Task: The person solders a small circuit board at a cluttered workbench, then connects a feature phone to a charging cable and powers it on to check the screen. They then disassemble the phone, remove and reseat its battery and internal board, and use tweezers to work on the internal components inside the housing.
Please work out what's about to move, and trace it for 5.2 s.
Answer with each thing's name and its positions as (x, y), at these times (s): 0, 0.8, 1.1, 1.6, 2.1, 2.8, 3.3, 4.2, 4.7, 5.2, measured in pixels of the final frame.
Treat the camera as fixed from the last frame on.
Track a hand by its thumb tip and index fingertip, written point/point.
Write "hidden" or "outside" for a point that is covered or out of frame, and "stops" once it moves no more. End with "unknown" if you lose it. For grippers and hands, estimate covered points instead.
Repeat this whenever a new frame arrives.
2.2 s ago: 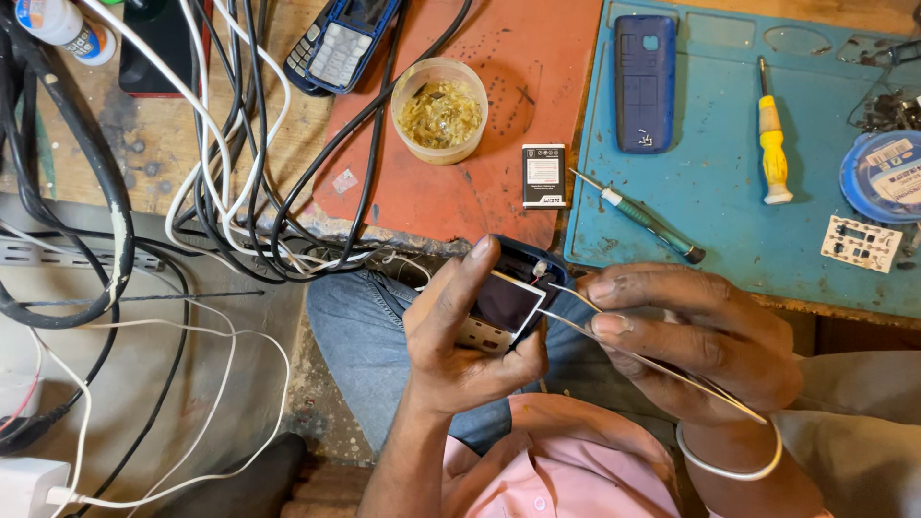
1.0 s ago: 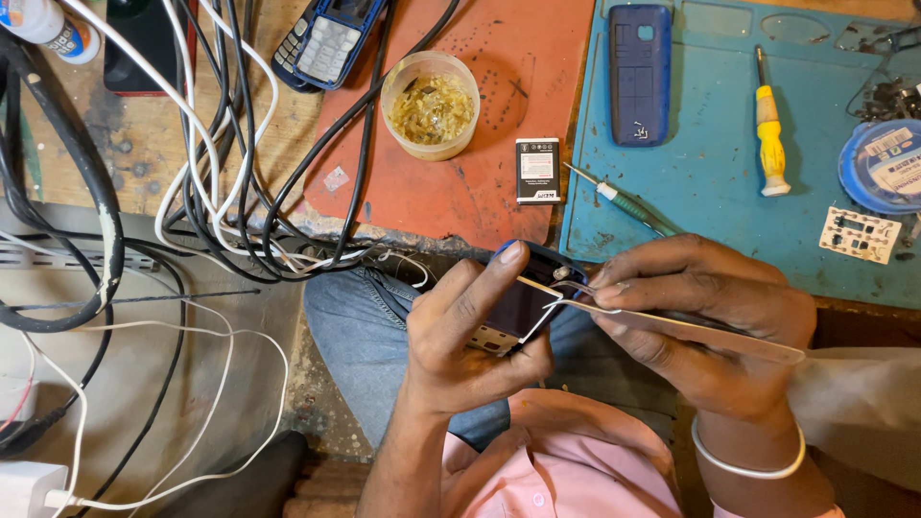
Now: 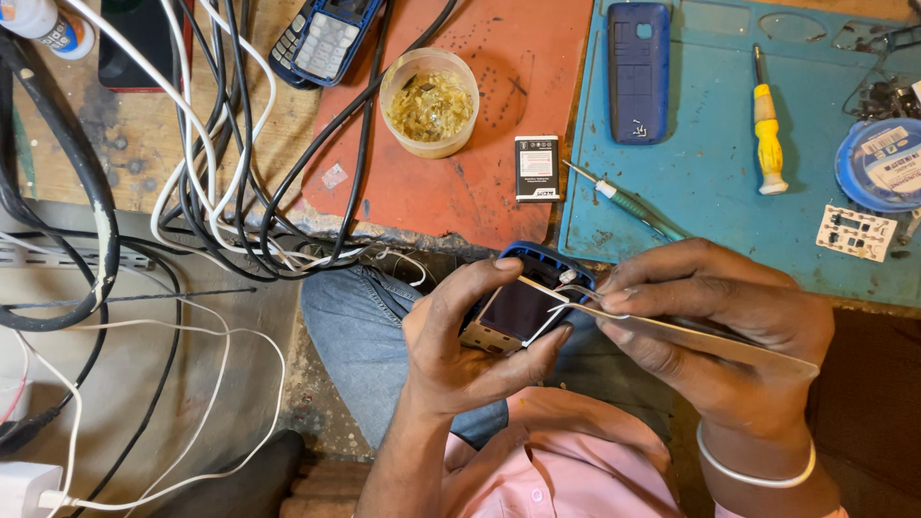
opened blue feature phone with LCD: (524, 302) (527, 291) (527, 292) (524, 285) (527, 296) (532, 292) (533, 289) (496, 247) (477, 239) (478, 244)
curved metal tweezers: (685, 337) (687, 299) (683, 291) (674, 298) (647, 348) (649, 332) (650, 334) (664, 308) (664, 330) (687, 361)
left hand: (562, 330)/(501, 262) (561, 322)/(503, 257) (561, 321)/(506, 257) (559, 318)/(503, 251) (562, 328)/(509, 260) (560, 319)/(519, 253) (557, 317)/(522, 250) (542, 262)/(466, 214) (532, 262)/(438, 203) (535, 270)/(436, 211)
right hand: (615, 324)/(626, 294) (621, 299)/(621, 281) (622, 302)/(620, 283) (611, 301)/(614, 280) (579, 328)/(596, 299) (581, 321)/(596, 291) (581, 322)/(589, 287) (584, 276)/(626, 266) (521, 293)/(606, 288) (526, 311)/(616, 302)

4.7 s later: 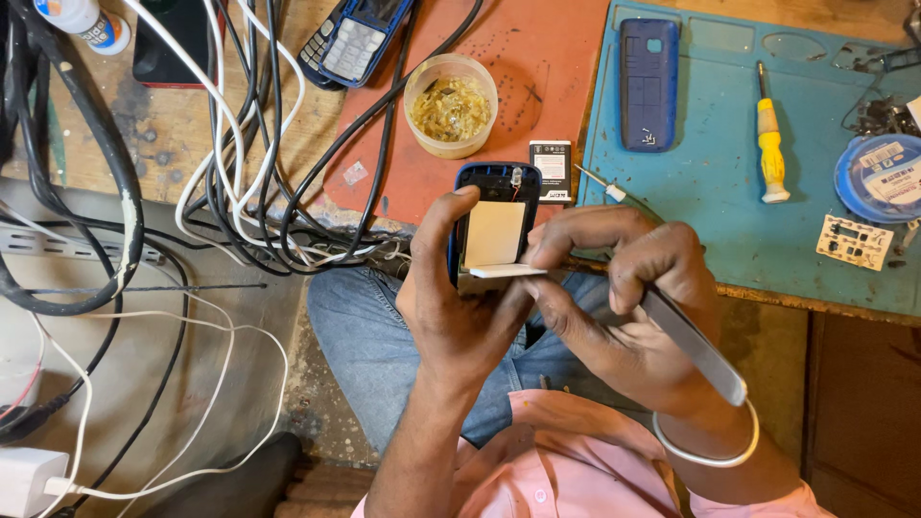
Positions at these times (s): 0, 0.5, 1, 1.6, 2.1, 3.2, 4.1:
opened blue feature phone with LCD: (494, 235) (495, 239) (496, 270) (502, 263) (523, 268) (537, 275) (537, 271)
curved metal tweezers: (673, 322) (696, 351) (702, 425) (724, 350) (672, 328) (693, 293) (683, 308)
left hand: (543, 261)/(456, 199) (546, 268)/(455, 206) (555, 275)/(450, 251) (561, 272)/(461, 235) (566, 296)/(484, 236) (580, 294)/(506, 244) (577, 302)/(514, 240)
right hand: (535, 287)/(618, 282) (540, 304)/(628, 295) (524, 365)/(633, 355) (809, 355)/(709, 311) (626, 310)/(634, 274) (635, 291)/(642, 264) (624, 296)/(634, 279)

